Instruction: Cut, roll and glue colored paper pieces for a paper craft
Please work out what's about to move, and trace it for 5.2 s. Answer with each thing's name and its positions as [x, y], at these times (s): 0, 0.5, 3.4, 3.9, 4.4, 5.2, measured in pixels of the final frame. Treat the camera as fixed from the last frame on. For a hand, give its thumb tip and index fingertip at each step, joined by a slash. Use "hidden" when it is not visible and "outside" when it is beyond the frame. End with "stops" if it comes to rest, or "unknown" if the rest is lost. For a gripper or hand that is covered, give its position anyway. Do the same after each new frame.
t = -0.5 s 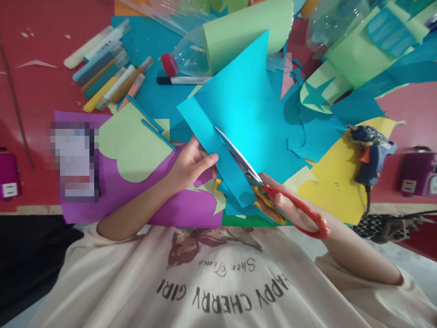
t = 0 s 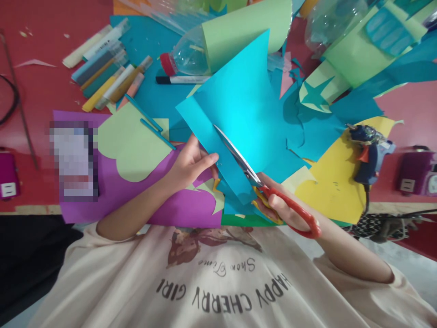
large teal paper sheet: [247, 117] [247, 119] [252, 127] stops
teal paper strip: [214, 151] [216, 154] [219, 166] stops
left hand: [222, 157]/[210, 143] [214, 146]/[208, 131] [210, 142]/[191, 161] [210, 145]/[186, 159] [206, 139]/[200, 157] [205, 135]/[202, 155]

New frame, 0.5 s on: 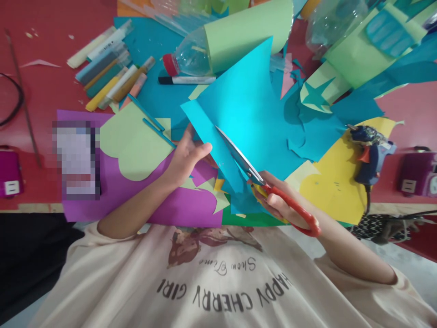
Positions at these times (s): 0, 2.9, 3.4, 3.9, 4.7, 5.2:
scissors with red and yellow handles: hidden hidden [255, 180] [254, 180] [253, 181] [271, 148]
large teal paper sheet: [249, 118] [253, 126] [253, 127] [253, 128] [252, 129] [251, 137]
teal paper strip: [217, 153] [220, 165] stops
left hand: [215, 145]/[209, 130] [211, 141]/[192, 160] [212, 144]/[188, 158] [207, 139]/[201, 157] [207, 134]/[203, 154] [201, 131]/[189, 148]

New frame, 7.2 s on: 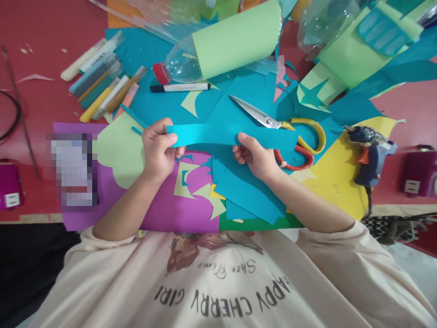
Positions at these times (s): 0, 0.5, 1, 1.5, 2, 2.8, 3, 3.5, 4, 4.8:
teal paper strip: [227, 135] [232, 141] [237, 146] [234, 145] [234, 145] [234, 143] [234, 143] [234, 143] [235, 140] [236, 137]
left hand: [177, 129]/[168, 145] [187, 140]/[196, 123] [214, 148]/[214, 135] [215, 146]/[212, 138] [215, 144]/[213, 137] [211, 144]/[211, 136] [213, 144]/[212, 136] [214, 145]/[211, 138] [205, 138]/[205, 132] [202, 137]/[198, 123]
right hand: [238, 132]/[235, 151] [229, 137]/[224, 156] [223, 142]/[227, 163] [222, 143]/[231, 154] [223, 140]/[231, 159] [224, 140]/[229, 160] [225, 141]/[229, 160] [225, 141]/[229, 159] [229, 136]/[233, 155] [231, 134]/[233, 154]

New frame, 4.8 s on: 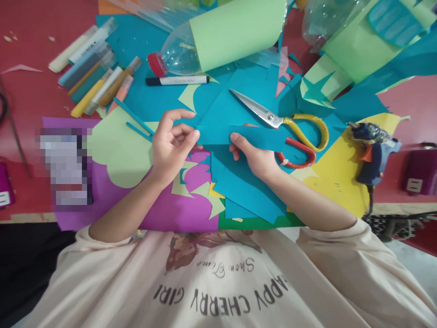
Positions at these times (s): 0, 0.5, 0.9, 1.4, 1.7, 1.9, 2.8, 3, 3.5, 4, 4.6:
teal paper strip: [236, 134] [237, 133] [236, 133] [235, 133] [236, 133] [237, 133] [226, 137] [225, 143] [222, 149] [208, 159] [207, 148]
left hand: [200, 133]/[196, 118] [202, 139]/[205, 135] [201, 136]/[205, 129] [200, 136]/[206, 127] [201, 137]/[205, 125] [202, 138]/[204, 125] [212, 141]/[203, 156] [214, 145]/[205, 157] [218, 149]/[207, 164] [213, 148]/[205, 162] [211, 143]/[212, 145]
right hand: [230, 130]/[232, 152] [232, 128]/[236, 148] [231, 128]/[235, 149] [231, 127]/[236, 150] [230, 125]/[237, 149] [230, 126]/[237, 149] [225, 150]/[222, 154] [228, 142]/[225, 153] [227, 149]/[221, 154] [224, 150]/[223, 156] [226, 142]/[228, 152]

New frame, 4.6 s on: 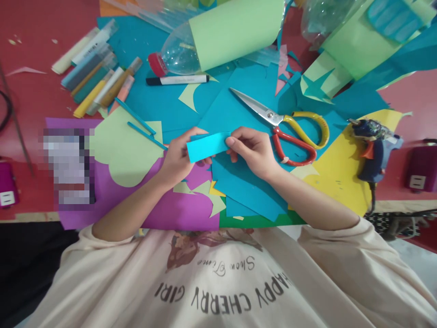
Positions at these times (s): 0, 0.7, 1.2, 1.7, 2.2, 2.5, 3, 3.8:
teal paper strip: [208, 146] [213, 138] [215, 139] [210, 134] [211, 134] [215, 134] [223, 158] [216, 160]
left hand: [211, 140]/[212, 143] [205, 133]/[206, 127] [208, 135]/[208, 130] [201, 130]/[201, 124] [201, 130]/[202, 122] [200, 133]/[200, 129] [216, 155]/[216, 158] unknown
right hand: [226, 139]/[228, 150] [229, 134]/[235, 149] [232, 131]/[237, 140] [227, 136]/[231, 147] [229, 133]/[233, 145] [236, 132]/[239, 144] [222, 146]/[223, 149] [224, 144]/[229, 145]

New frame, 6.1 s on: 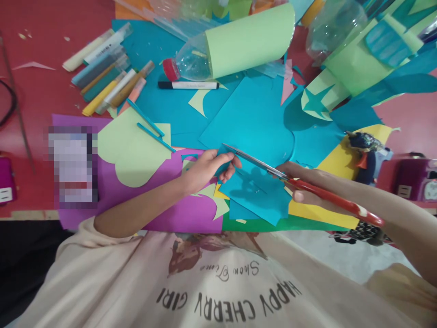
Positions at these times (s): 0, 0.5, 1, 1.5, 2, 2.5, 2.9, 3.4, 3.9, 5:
scissors with red and yellow handles: [287, 179] [282, 176] [282, 176] [282, 177] [283, 177] [284, 177] [285, 177] [285, 178] [288, 132] [288, 122]
teal paper strip: [224, 159] [222, 162] [222, 162] [220, 163] [221, 164] [222, 164] [221, 164] [222, 164] [224, 165] [229, 149]
left hand: [235, 154]/[237, 170] [235, 155]/[235, 172] [232, 156]/[235, 170] [234, 155]/[235, 170] [231, 155]/[234, 171] [231, 156]/[235, 172] [228, 154]/[234, 173] [229, 155]/[234, 174] [232, 157]/[238, 170] [236, 157]/[237, 155]
right hand: [289, 193]/[273, 182] [281, 189]/[267, 178] [279, 189]/[266, 179] [282, 190]/[268, 180] [278, 191]/[267, 180] [277, 194]/[269, 181] [280, 194]/[269, 181] [277, 197]/[269, 182] [284, 146]/[284, 129] [237, 142]/[237, 145]

